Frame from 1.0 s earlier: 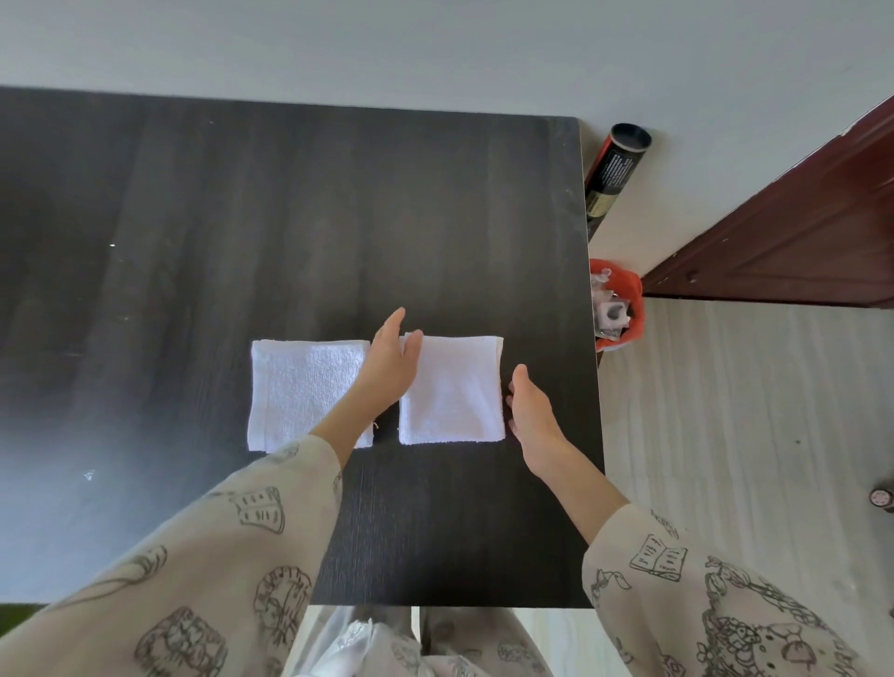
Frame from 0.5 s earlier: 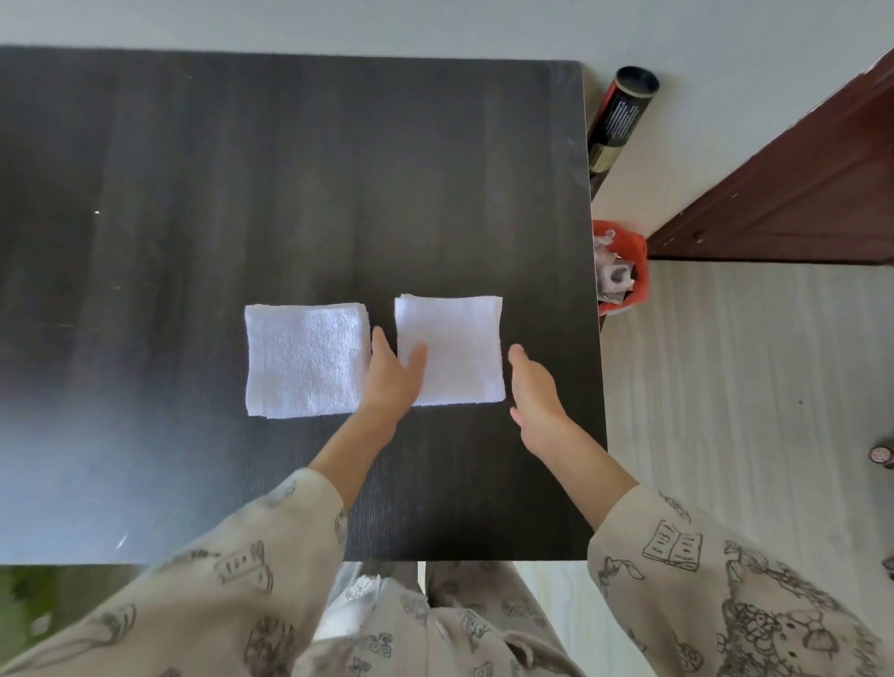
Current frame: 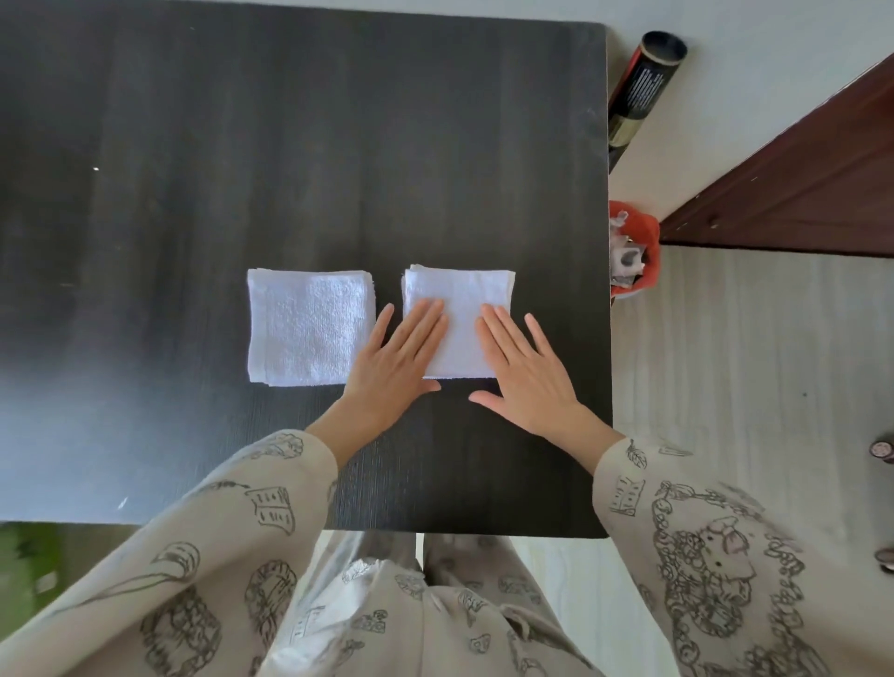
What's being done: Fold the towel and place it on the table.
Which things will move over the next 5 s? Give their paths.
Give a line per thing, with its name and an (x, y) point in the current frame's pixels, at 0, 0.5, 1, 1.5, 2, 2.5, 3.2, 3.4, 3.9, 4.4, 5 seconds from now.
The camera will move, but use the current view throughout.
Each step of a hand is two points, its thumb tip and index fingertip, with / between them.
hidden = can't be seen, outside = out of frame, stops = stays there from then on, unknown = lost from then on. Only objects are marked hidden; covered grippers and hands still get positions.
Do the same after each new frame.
stack of folded white towels: (310, 328) (310, 328) (310, 328) (310, 328) (320, 329) (315, 330) (314, 335) (314, 334) (318, 332) (334, 320) (330, 245)
stack of folded white towels: (458, 322) (458, 322) (458, 322) (458, 322) (458, 322) (458, 322) (458, 322) (458, 322) (456, 324) (445, 322) (436, 248)
left hand: (429, 390)/(432, 315) (443, 363)/(448, 311) (433, 361)/(438, 313) (374, 330)/(363, 281) (255, 288)/(267, 296) (243, 258)/(245, 251) (336, 252)/(323, 290) (249, 239)/(274, 249) (266, 308)/(283, 303) (280, 296)/(306, 296) (278, 216)/(305, 225)
right hand: (475, 395)/(487, 320) (479, 364)/(479, 317) (494, 367)/(484, 321) (457, 370)/(461, 331) (352, 290)/(374, 306) (364, 292)/(377, 312) (342, 351)/(343, 350) (422, 388)/(412, 401) (502, 293)/(502, 308) (475, 296)/(484, 300) (462, 212)/(474, 230)

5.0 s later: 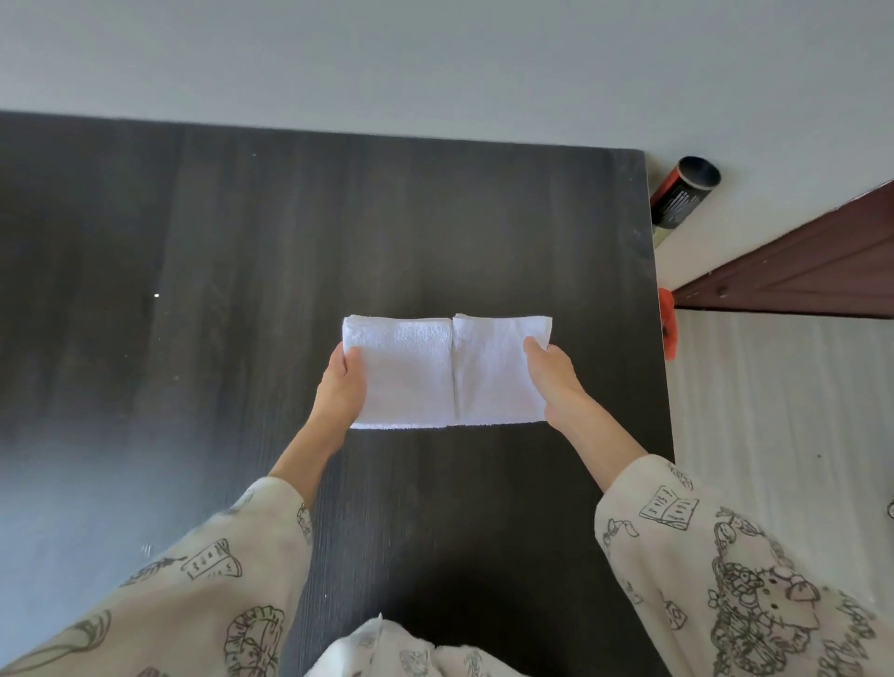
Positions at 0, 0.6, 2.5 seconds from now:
stack of folded white towels: (400, 371) (396, 210) (394, 153)
stack of folded white towels: (501, 370) (491, 213) (485, 152)
left hand: (350, 346)/(371, 347) (353, 179)/(366, 196) (349, 181)/(342, 199)
right hand: (530, 337)/(534, 346) (517, 185)/(530, 202) (508, 175)/(500, 196)

